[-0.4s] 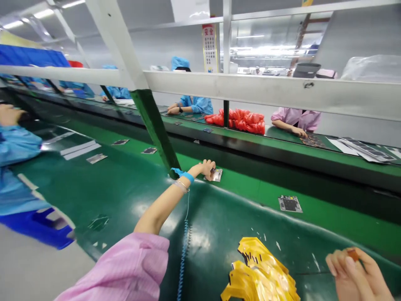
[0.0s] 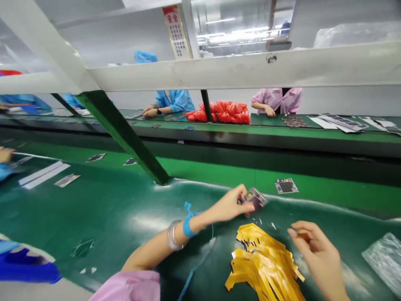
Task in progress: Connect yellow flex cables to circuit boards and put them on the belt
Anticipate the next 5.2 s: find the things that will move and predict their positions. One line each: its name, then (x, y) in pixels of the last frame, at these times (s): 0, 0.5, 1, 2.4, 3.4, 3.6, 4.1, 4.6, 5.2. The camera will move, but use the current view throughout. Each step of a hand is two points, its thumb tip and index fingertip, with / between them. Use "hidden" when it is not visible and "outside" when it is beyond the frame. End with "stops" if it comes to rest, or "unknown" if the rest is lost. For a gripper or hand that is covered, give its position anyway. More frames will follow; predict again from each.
small circuit board: (254, 200) (262, 237) (260, 242) (251, 251) (251, 244) (251, 200) (242, 173) stops
small circuit board: (130, 161) (130, 161) (130, 161) (130, 161) (130, 161) (130, 161) (130, 161) (166, 159) (197, 157)
yellow flex cable: (303, 236) (288, 236) (281, 238) (262, 231) (268, 228) (270, 193) (277, 169) stops
left hand: (251, 204)/(240, 197) (263, 252)/(255, 246) (264, 256)/(261, 249) (268, 261)/(256, 260) (264, 232)/(258, 245) (258, 190)/(256, 197) (212, 165)/(213, 165) (184, 164)/(183, 158) (197, 163)/(196, 160)
right hand: (291, 233)/(295, 229) (280, 244)/(276, 243) (278, 250)/(275, 251) (270, 257)/(277, 277) (285, 237)/(275, 241) (296, 228)/(289, 224) (267, 242)/(265, 241) (275, 244)/(273, 245) (290, 233)/(290, 230)

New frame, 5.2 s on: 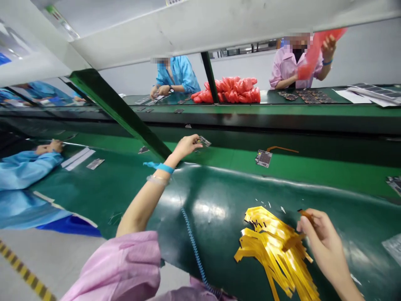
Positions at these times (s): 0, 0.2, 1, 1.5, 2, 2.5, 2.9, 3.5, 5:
small circuit board: (203, 141) (246, 181) (272, 226) (262, 227) (261, 228) (260, 226) (258, 226) (259, 204) (267, 158)
small circuit board: (144, 150) (144, 150) (144, 150) (144, 150) (144, 150) (144, 150) (144, 150) (144, 150) (238, 174)
yellow flex cable: (307, 217) (307, 230) (292, 232) (278, 219) (275, 219) (274, 219) (272, 218) (283, 205) (299, 151)
left hand: (205, 147)/(203, 144) (243, 178)/(242, 175) (277, 232)/(270, 233) (279, 234)/(274, 232) (277, 239)/(270, 236) (277, 239)/(267, 238) (278, 241)/(262, 237) (272, 200)/(267, 208) (238, 173)/(236, 170)
right hand: (301, 220)/(301, 216) (291, 226)/(291, 223) (287, 236)/(285, 234) (285, 232)/(288, 249) (282, 237)/(286, 254) (281, 238)/(285, 256) (279, 239)/(282, 257) (300, 220)/(291, 216) (287, 230)/(289, 226)

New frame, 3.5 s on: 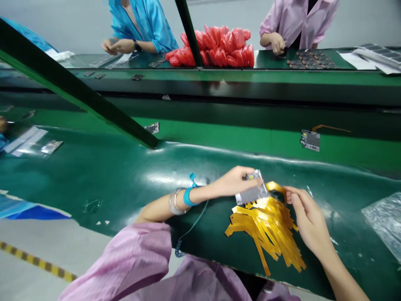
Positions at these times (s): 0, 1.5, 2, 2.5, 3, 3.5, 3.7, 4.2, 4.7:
small circuit board: (252, 189) (263, 133) stops
small circuit board: (152, 128) (228, 153) (276, 213) (264, 208) (260, 212) (257, 211) (257, 210) (256, 202) (228, 124)
yellow flex cable: (281, 189) (308, 121) stops
yellow flex cable: hidden (303, 219) (304, 216) (294, 215) (282, 211) (279, 209) (278, 208) (282, 199) (284, 107)
left hand: (265, 179)/(259, 186) (227, 152)/(225, 148) (264, 209)/(261, 209) (273, 195)/(261, 197) (270, 210)/(266, 208) (270, 212)/(262, 209) (268, 211)/(260, 210) (269, 198)/(258, 202) (216, 119)/(213, 119)
right hand: (291, 196)/(282, 192) (278, 206)/(279, 201) (280, 208)/(277, 206) (281, 209)/(279, 207) (276, 208)/(274, 217) (272, 210)/(272, 221) (272, 209)/(271, 220) (288, 200)/(277, 195) (286, 195)/(283, 187)

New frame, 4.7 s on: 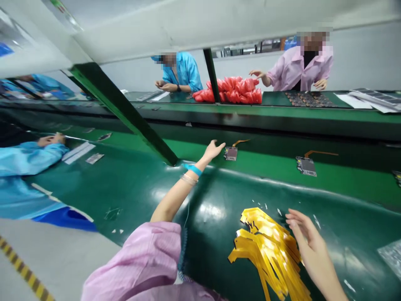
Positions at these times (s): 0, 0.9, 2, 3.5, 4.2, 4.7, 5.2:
yellow flex cable: hidden hidden (284, 228) (312, 225) (308, 230) stops
pile of yellow flex cables: (268, 251) (268, 251) (268, 251) (268, 251) (278, 249) (281, 251) (284, 250)
left hand: (227, 145)/(225, 145) (207, 154)/(205, 154) (209, 156)/(207, 155) (245, 211)/(252, 194) (255, 263)/(267, 240) (258, 260)/(281, 233) (260, 256)/(278, 230)
right hand: (292, 223)/(289, 215) (286, 218)/(279, 220) (280, 228)/(285, 230) (308, 210)/(318, 226) (306, 210)/(318, 230) (305, 210)/(316, 230) (303, 210)/(314, 229)

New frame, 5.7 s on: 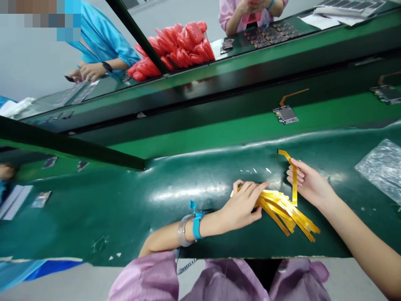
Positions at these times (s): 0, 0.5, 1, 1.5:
yellow flex cable: (294, 175) (305, 163) stops
right hand: (288, 159)/(301, 172) (315, 187)/(320, 171) (316, 234)/(307, 219) (314, 233)/(300, 219)

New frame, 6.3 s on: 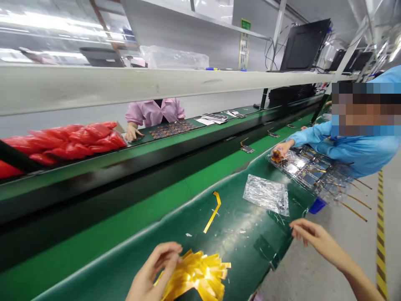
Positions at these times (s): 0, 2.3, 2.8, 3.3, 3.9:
clear plastic bag of flex cables: hidden (279, 159) (257, 169) (200, 238) outside

